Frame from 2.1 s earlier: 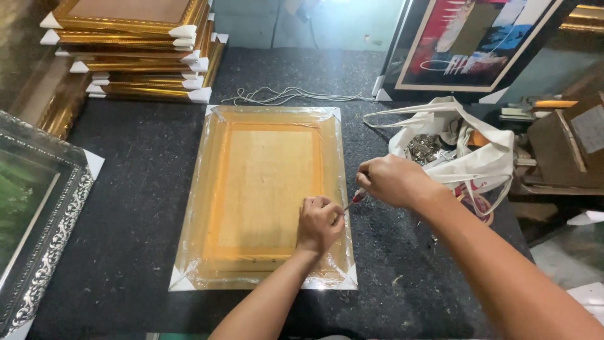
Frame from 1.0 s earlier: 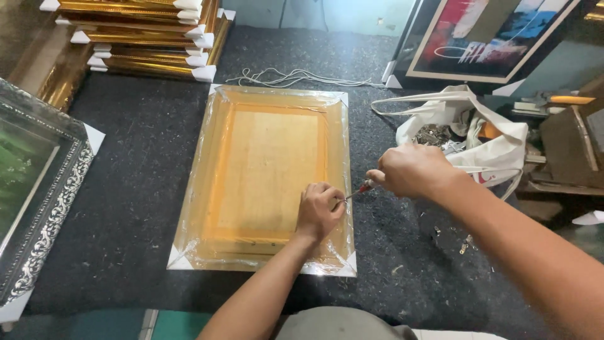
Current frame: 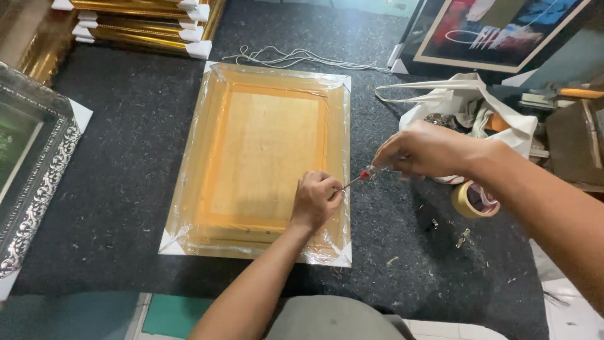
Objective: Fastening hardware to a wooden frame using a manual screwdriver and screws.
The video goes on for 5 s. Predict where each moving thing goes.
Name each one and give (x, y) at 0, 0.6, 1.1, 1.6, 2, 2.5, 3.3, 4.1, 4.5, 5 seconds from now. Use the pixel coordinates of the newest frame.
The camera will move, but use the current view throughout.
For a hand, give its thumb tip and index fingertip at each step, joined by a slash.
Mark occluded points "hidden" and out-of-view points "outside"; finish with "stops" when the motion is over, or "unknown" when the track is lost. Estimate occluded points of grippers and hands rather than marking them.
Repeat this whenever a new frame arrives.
right hand: (393, 164)/(379, 169) (395, 166)/(375, 167) (384, 176)/(364, 176) (367, 164)/(372, 157) (369, 171)/(366, 168) (386, 186)/(367, 183) (379, 165)/(384, 175) (412, 179)/(387, 161) (371, 161)/(384, 174) (367, 159)/(372, 168)

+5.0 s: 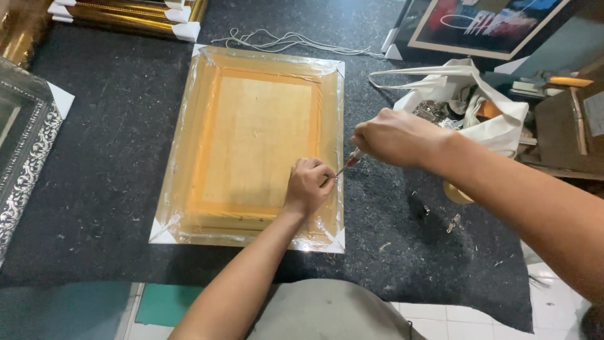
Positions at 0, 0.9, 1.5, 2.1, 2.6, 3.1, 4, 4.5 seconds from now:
right hand: (361, 143)/(367, 152) (380, 158)/(372, 157) (373, 161)/(360, 162) (370, 142)/(366, 149) (362, 155)/(391, 155) (354, 148)/(367, 148) (356, 148)/(385, 145) (347, 148)/(349, 140)

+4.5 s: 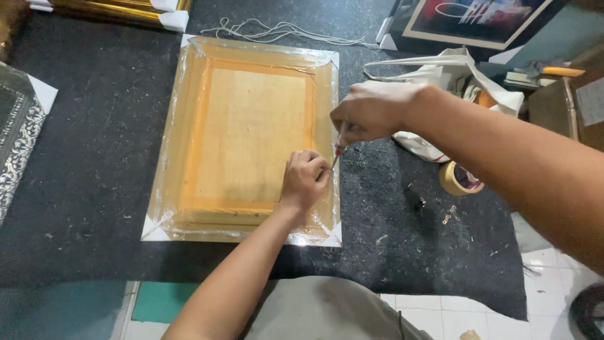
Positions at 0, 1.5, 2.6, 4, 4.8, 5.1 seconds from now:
plastic-wrapped wooden picture frame: (252, 134) (202, 151) (187, 155) stops
screwdriver with clear and red handle: (339, 151) (271, 202) (237, 217) stops
small metal hanger with screw: hidden (254, 216) (241, 223) stops
left hand: (328, 173)/(326, 172) (250, 214)/(250, 212) (242, 226)/(238, 223) (240, 226)/(235, 222) (249, 239)/(235, 225) (248, 239)/(235, 227)
right hand: (343, 140)/(345, 132) (292, 196)/(278, 189) (261, 192)/(252, 199) (273, 194)/(251, 204) (272, 197)/(253, 211) (245, 219)/(251, 210)

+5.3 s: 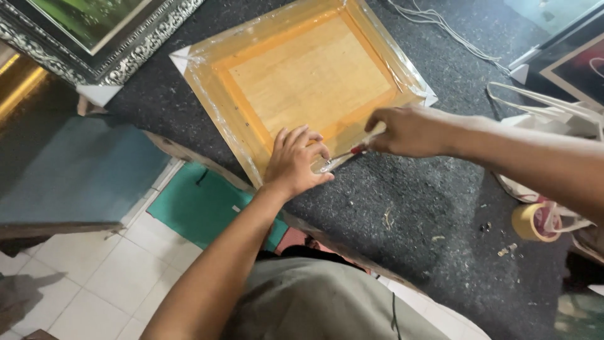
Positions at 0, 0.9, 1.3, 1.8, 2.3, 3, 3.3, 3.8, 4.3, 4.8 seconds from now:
right hand: (367, 153)/(367, 142) (390, 147)/(370, 148) (364, 152)/(365, 148) (355, 153)/(360, 153) (388, 150)/(366, 148) (389, 151)/(363, 147) (365, 161)/(370, 157) (380, 162)/(365, 157) (370, 157)/(376, 160) (375, 167)/(358, 159)

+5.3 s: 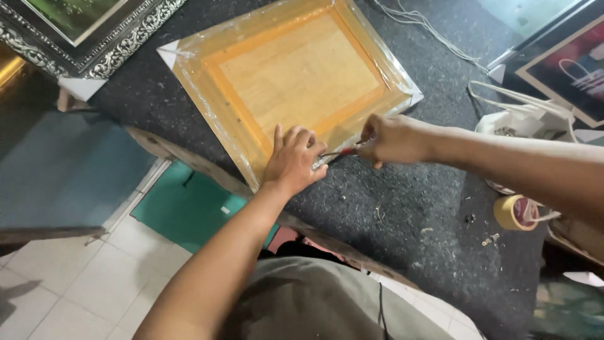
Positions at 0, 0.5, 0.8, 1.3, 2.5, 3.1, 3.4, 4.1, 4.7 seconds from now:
plastic-wrapped wooden picture frame: (294, 79) (294, 79) (294, 79) (294, 79) (294, 79) (294, 79) (294, 79) (300, 78) (362, 87)
screwdriver with clear and red handle: (348, 151) (346, 154) (351, 152) (344, 153) (345, 148) (342, 147) (357, 159) (371, 159) (443, 159)
left hand: (326, 168)/(322, 152) (323, 169)/(320, 153) (325, 167)/(321, 152) (325, 166)/(320, 150) (324, 166)/(320, 150) (325, 164)/(321, 149) (328, 163)/(322, 149) (257, 127)/(228, 96) (369, 200)/(343, 160)
right hand: (355, 152)/(366, 142) (358, 160)/(346, 154) (365, 144)/(360, 147) (375, 157)/(361, 161) (352, 151)/(364, 146) (352, 156)/(345, 149) (375, 163)/(372, 170) (347, 172)/(355, 168) (416, 165)/(423, 163)

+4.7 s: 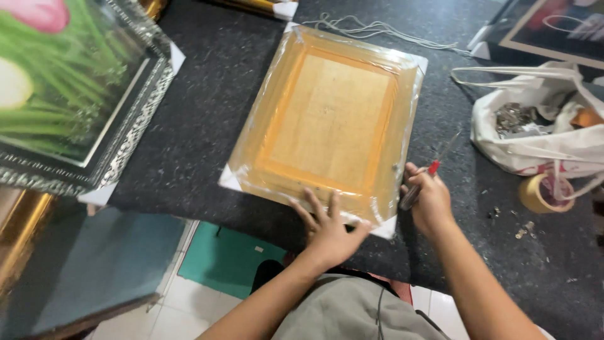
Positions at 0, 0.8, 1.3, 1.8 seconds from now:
plastic-wrapped wooden picture frame: (330, 123) (353, 121) stops
screwdriver with clear and red handle: (433, 168) (458, 180) (460, 185) (454, 186)
left hand: (366, 231)/(334, 194) (423, 157)/(428, 155) (422, 164)/(426, 160) (425, 166)/(430, 163)
right hand: (410, 179)/(416, 175) (443, 196)/(442, 185) (446, 195)/(454, 185) (517, 213)/(511, 205)

